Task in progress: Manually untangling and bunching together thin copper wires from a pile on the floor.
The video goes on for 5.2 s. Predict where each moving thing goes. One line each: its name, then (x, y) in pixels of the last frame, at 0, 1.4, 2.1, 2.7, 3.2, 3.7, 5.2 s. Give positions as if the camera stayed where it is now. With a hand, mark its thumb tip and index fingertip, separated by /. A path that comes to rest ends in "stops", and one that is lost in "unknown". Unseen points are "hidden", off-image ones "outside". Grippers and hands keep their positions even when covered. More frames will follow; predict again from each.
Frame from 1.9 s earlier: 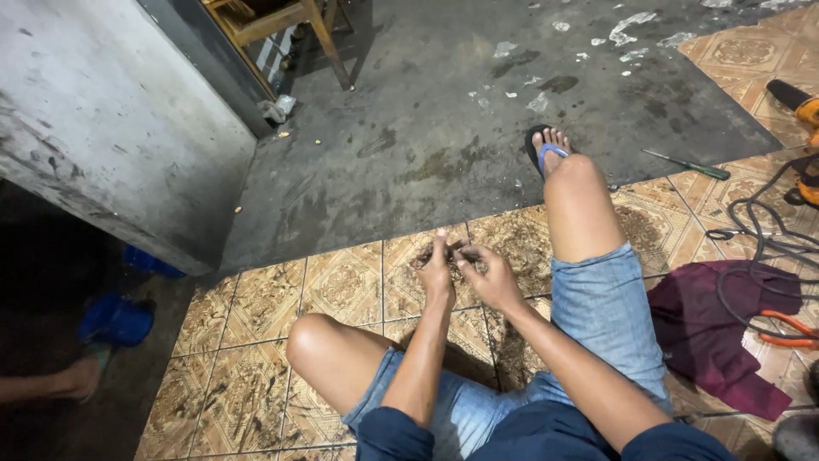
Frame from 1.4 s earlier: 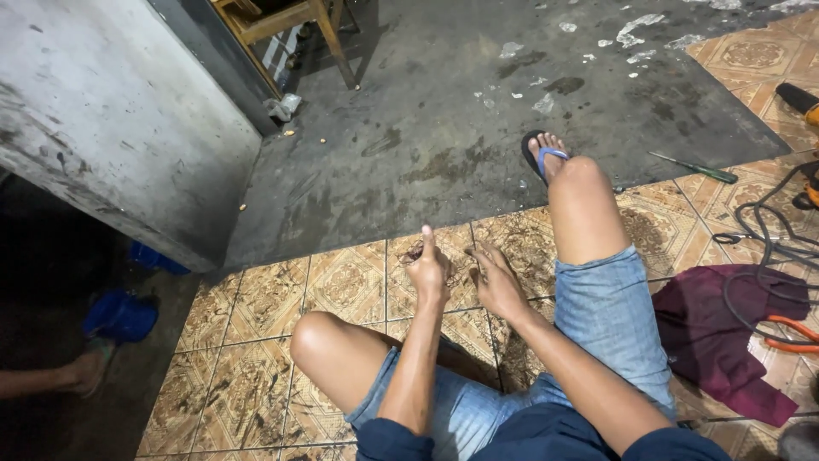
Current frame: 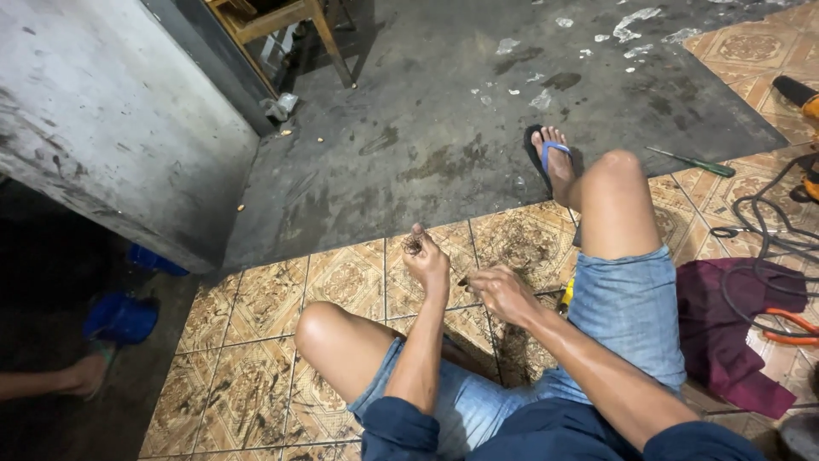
tangled bunch of thin copper wires: (425, 254) (461, 276) (479, 275) (493, 262) (448, 253) (427, 256) (416, 255)
left hand: (421, 226)/(434, 254) (440, 246)/(456, 270) (465, 239)/(472, 269) (515, 262)/(508, 272) (442, 235)/(459, 244) (414, 242)/(434, 250) (399, 233)/(408, 246)
right hand: (482, 289)/(472, 291) (461, 299)/(467, 293) (471, 298)/(477, 297) (483, 278)/(487, 264) (476, 300)/(485, 269) (458, 330)/(460, 297) (469, 309)/(479, 275)

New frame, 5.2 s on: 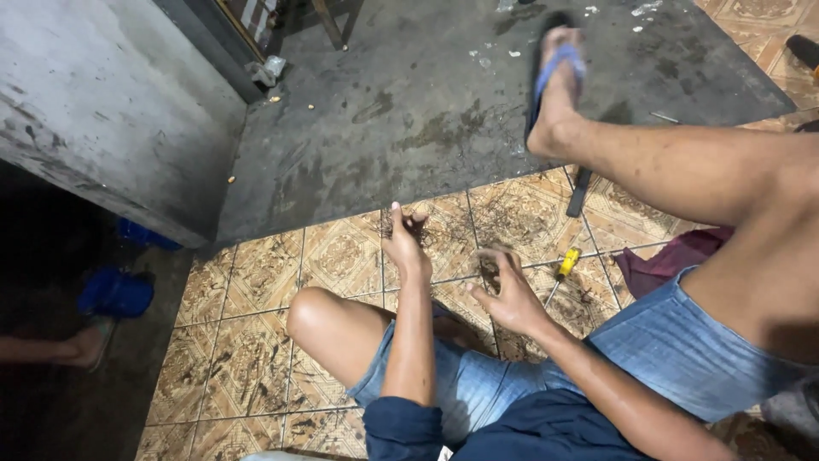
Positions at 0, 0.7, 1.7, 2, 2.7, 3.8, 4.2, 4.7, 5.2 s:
tangled bunch of thin copper wires: (412, 228) (441, 244) (499, 249) (504, 252) (493, 251) (447, 239) (437, 239) (431, 237) (456, 241)
left hand: (395, 204)/(404, 218) (439, 209)/(444, 249) (505, 239)/(494, 255) (527, 258)/(511, 263) (504, 265)/(496, 266) (450, 212)/(430, 225) (439, 207)/(433, 242) (429, 208)/(428, 238) (474, 232)/(468, 240)
right hand: (469, 287)/(479, 251) (497, 223)/(468, 247) (530, 203)/(503, 211) (536, 203)/(503, 220) (497, 224)/(493, 222) (467, 270)/(466, 242) (459, 265)/(455, 263) (473, 267)/(470, 257) (509, 219)/(507, 221)

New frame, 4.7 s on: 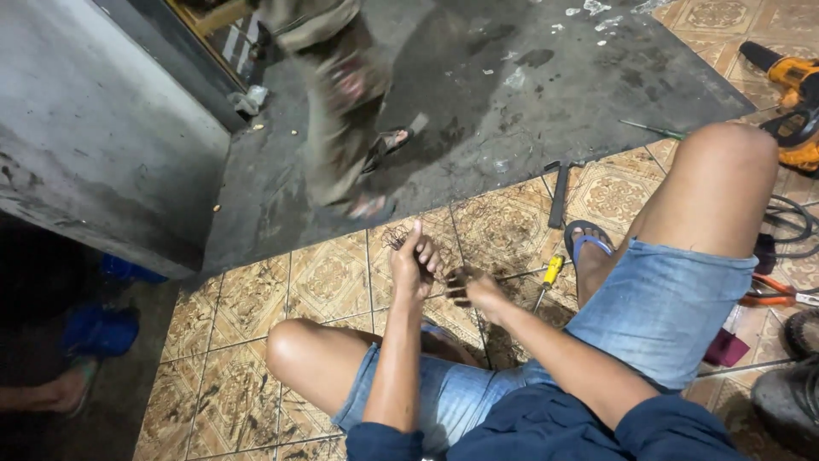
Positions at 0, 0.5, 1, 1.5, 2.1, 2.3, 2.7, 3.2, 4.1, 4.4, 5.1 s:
tangled bunch of thin copper wires: (416, 251) (441, 253) (458, 255) (445, 242) (432, 245) (452, 247) (445, 244) (421, 244) (418, 248) (415, 249) (410, 248)
left hand: (412, 224)/(413, 252) (457, 243)/(453, 252) (477, 257)/(471, 284) (464, 248)/(455, 253) (446, 231)/(434, 241) (479, 241)/(467, 242) (467, 244)/(454, 248) (439, 230)/(424, 243) (424, 228)/(420, 236) (422, 225)/(420, 236) (400, 221)/(416, 244)
right hand: (461, 278)/(458, 268) (490, 228)/(488, 231) (488, 229)/(489, 230) (472, 240)/(469, 256) (460, 250)/(455, 248) (467, 257)/(464, 248) (465, 260)/(479, 251) (471, 239)/(483, 233) (446, 267)/(449, 251) (445, 268)/(448, 255) (454, 258)/(447, 248)

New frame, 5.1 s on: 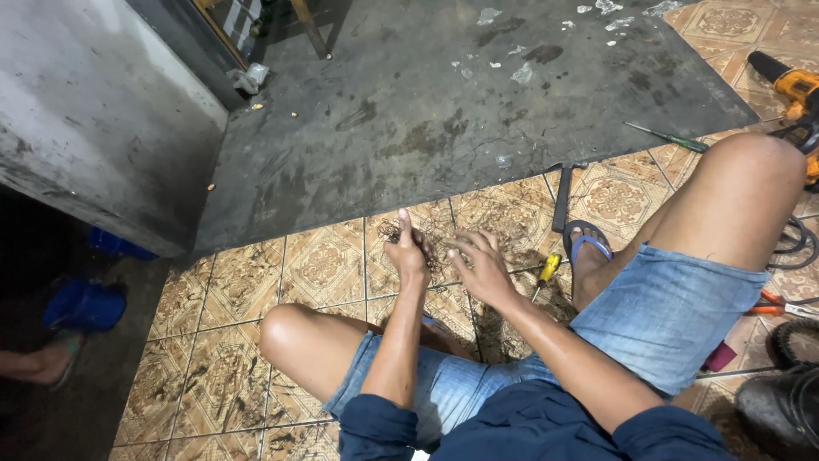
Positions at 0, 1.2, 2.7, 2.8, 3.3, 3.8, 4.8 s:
tangled bunch of thin copper wires: (409, 239) (425, 246) (427, 239) (441, 245) (472, 256) (487, 261) (427, 239)
left hand: (401, 212)/(416, 236) (429, 234)/(430, 245) (446, 234)/(443, 247) (455, 246)/(457, 257) (477, 247)/(482, 262) (503, 269)/(491, 281) (453, 226)/(455, 240)
right hand: (453, 252)/(447, 242) (456, 280)/(455, 263) (477, 243)/(475, 229) (475, 240)/(469, 226) (465, 245)/(457, 237) (505, 229)/(498, 263) (487, 247)/(471, 215)

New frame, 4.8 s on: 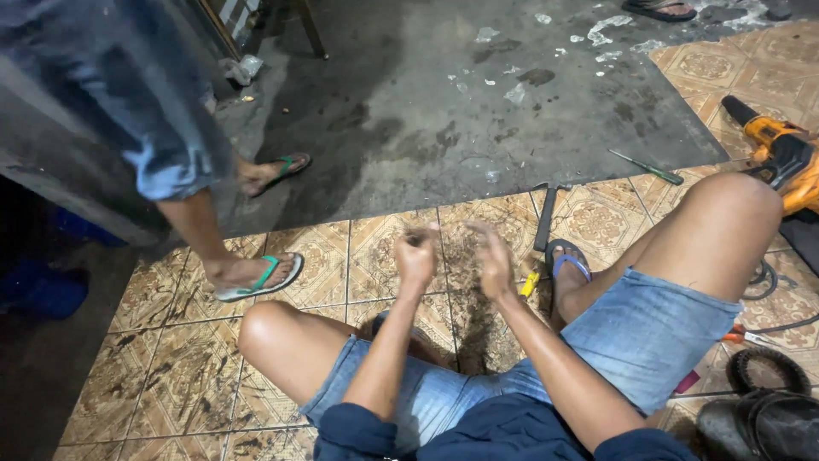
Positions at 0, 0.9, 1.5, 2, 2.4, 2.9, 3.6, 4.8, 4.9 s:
tangled bunch of thin copper wires: (416, 241) (431, 255) (401, 244) (389, 241) (384, 242) (381, 238) (383, 241) stops
left hand: (443, 230)/(443, 244) (448, 238)/(447, 270) (416, 227)/(415, 262) (393, 217)/(397, 252) (388, 217)/(394, 253) (388, 215)/(396, 252) (393, 216)/(398, 251) stops
right hand: (475, 253)/(462, 221) (451, 253)/(450, 248) (475, 244)/(463, 228) (458, 267)/(445, 242) (456, 262)/(442, 257) (451, 270)/(440, 256) (451, 276)/(443, 263) (443, 262)/(441, 269) (440, 262)/(440, 270)

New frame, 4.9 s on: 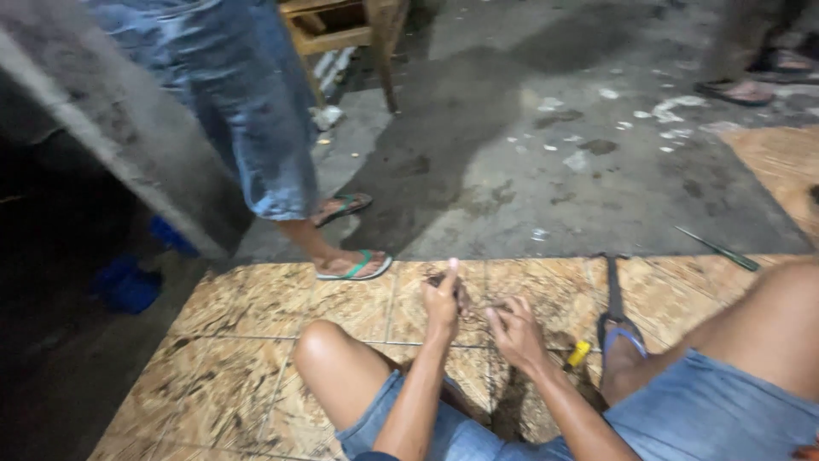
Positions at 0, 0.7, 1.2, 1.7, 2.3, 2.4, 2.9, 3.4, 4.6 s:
tangled bunch of thin copper wires: (443, 286) (455, 280) (457, 283) (448, 286) (444, 285) (450, 278) (481, 305) (495, 310) (446, 291)
left hand: (455, 261)/(461, 296) (472, 264)/(472, 295) (473, 265)/(470, 294) (443, 259)/(451, 283) (445, 258)/(454, 279) (457, 265)/(462, 284) (483, 310)/(473, 318) (501, 327)/(481, 327) (463, 280)/(455, 299)
right hand: (494, 312)/(492, 321) (492, 319)/(494, 328) (490, 326)/(492, 330) (487, 324)/(483, 305) (500, 325)/(479, 321) (502, 329)/(481, 327) (496, 326)/(492, 326) (502, 339)/(521, 291) (501, 320)/(521, 276)

